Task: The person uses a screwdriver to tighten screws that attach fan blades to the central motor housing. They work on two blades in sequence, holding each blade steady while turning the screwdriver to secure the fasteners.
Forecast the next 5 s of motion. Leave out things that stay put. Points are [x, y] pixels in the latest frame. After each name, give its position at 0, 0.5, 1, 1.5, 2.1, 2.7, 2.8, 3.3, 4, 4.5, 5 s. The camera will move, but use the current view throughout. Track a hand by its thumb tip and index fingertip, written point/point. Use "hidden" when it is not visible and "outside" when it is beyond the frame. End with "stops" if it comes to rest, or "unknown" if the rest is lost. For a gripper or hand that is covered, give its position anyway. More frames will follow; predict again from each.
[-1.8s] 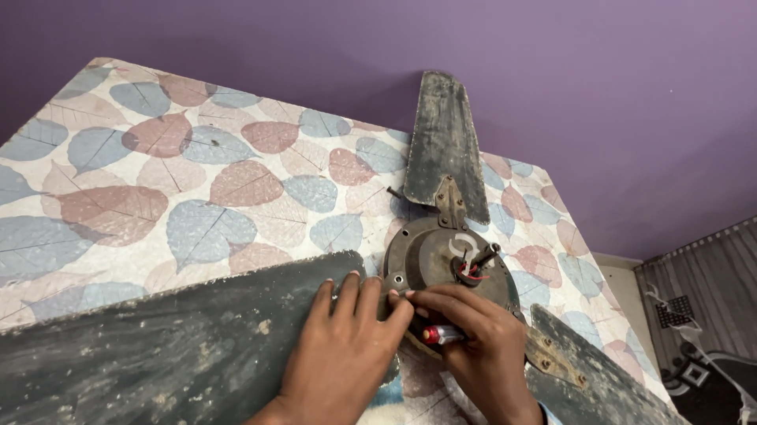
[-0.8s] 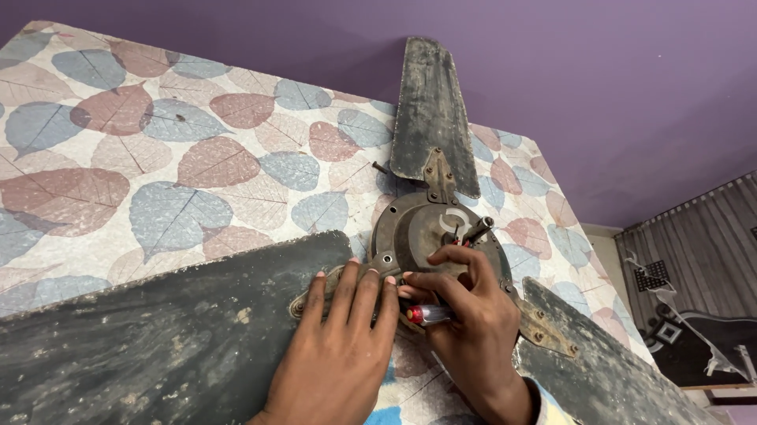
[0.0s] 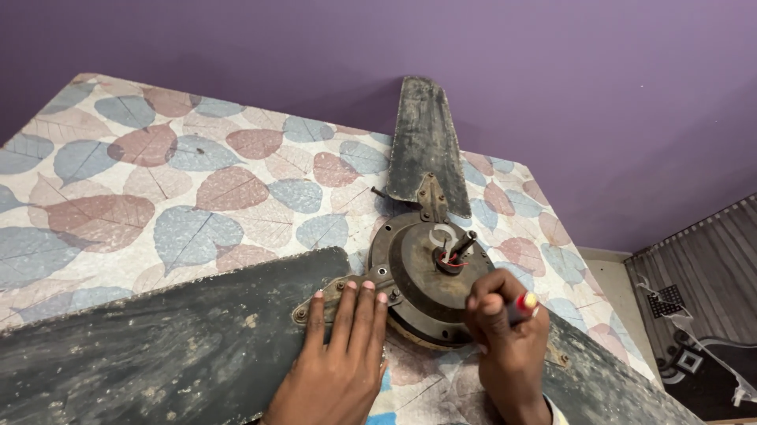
clear screwdriver with red cap: [516, 311] [467, 252] [442, 273] [456, 278] [452, 282] [438, 270] [437, 266] [433, 264] [446, 272] [445, 291] [446, 289]
left hand: [384, 361]/[375, 300] [370, 342]/[371, 290] [366, 348]/[369, 307] [369, 348]/[372, 314] [368, 355]/[373, 317] [376, 347]/[376, 312] [375, 348]/[377, 314] [373, 343]/[375, 313] [374, 364]/[378, 326] [377, 369]/[377, 323] [368, 355]/[372, 320]
right hand: [491, 291]/[470, 311] [473, 250]/[464, 232] [434, 281]/[478, 237] [449, 285]/[498, 240] [441, 295]/[502, 244] [448, 277]/[464, 225] [440, 273]/[460, 223] [434, 273]/[451, 225] [444, 282]/[481, 232] [450, 306]/[481, 264] [432, 307]/[487, 261]

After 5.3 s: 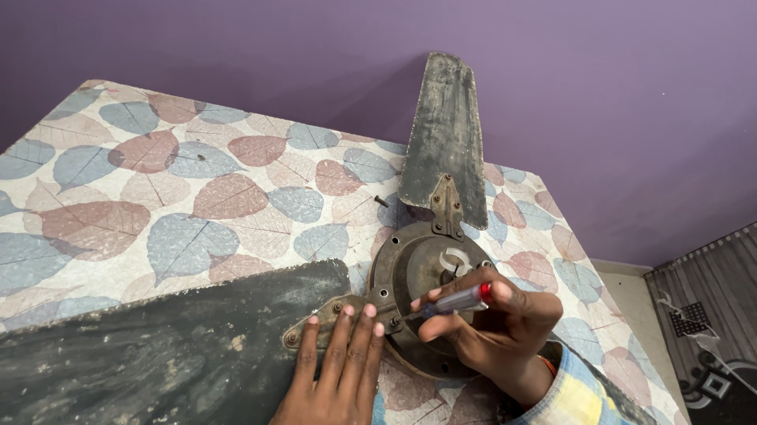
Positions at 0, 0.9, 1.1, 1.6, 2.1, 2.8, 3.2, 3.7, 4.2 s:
clear screwdriver with red cap: [452, 303] [457, 301] [458, 304] [449, 292] [456, 294] [444, 291] [457, 291] [445, 282] [449, 293]
right hand: [430, 331]/[495, 278] [440, 322]/[499, 269] [441, 331]/[499, 273] [440, 308]/[481, 254] [437, 319]/[498, 259] [431, 306]/[472, 250] [439, 305]/[501, 256] [459, 296]/[478, 241] [466, 307]/[490, 265]

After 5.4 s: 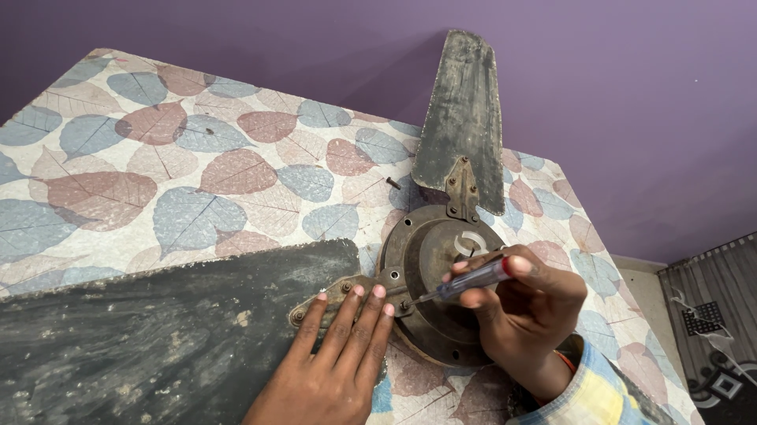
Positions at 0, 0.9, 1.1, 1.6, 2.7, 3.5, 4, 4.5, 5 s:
clear screwdriver with red cap: [467, 282] [458, 285] [464, 282] [456, 282] [462, 281] [464, 286] [465, 286] [476, 291] [464, 306]
right hand: [473, 298]/[519, 256] [473, 293]/[500, 246] [463, 295]/[500, 255] [473, 301]/[491, 249] [486, 293]/[502, 246] [490, 294]/[508, 244] [498, 299]/[508, 248] [486, 302]/[533, 259] [464, 321]/[518, 283]

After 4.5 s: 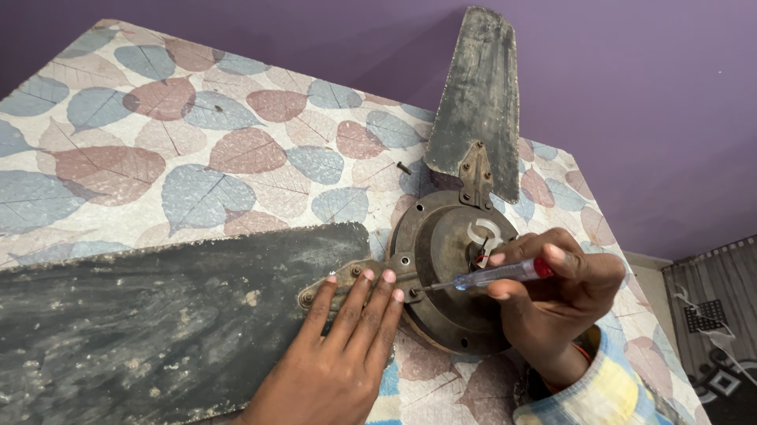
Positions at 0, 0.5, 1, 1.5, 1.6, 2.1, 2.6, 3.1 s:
clear screwdriver with red cap: [490, 277] [479, 291] [475, 279] [475, 275] [476, 274] [463, 280] [472, 283] [477, 288]
right hand: [500, 289]/[552, 246] [478, 307]/[539, 270] [479, 288]/[530, 256] [494, 283]/[530, 258] [479, 283]/[530, 256] [492, 287]/[499, 251] [509, 304]/[531, 260] [478, 307]/[519, 254]

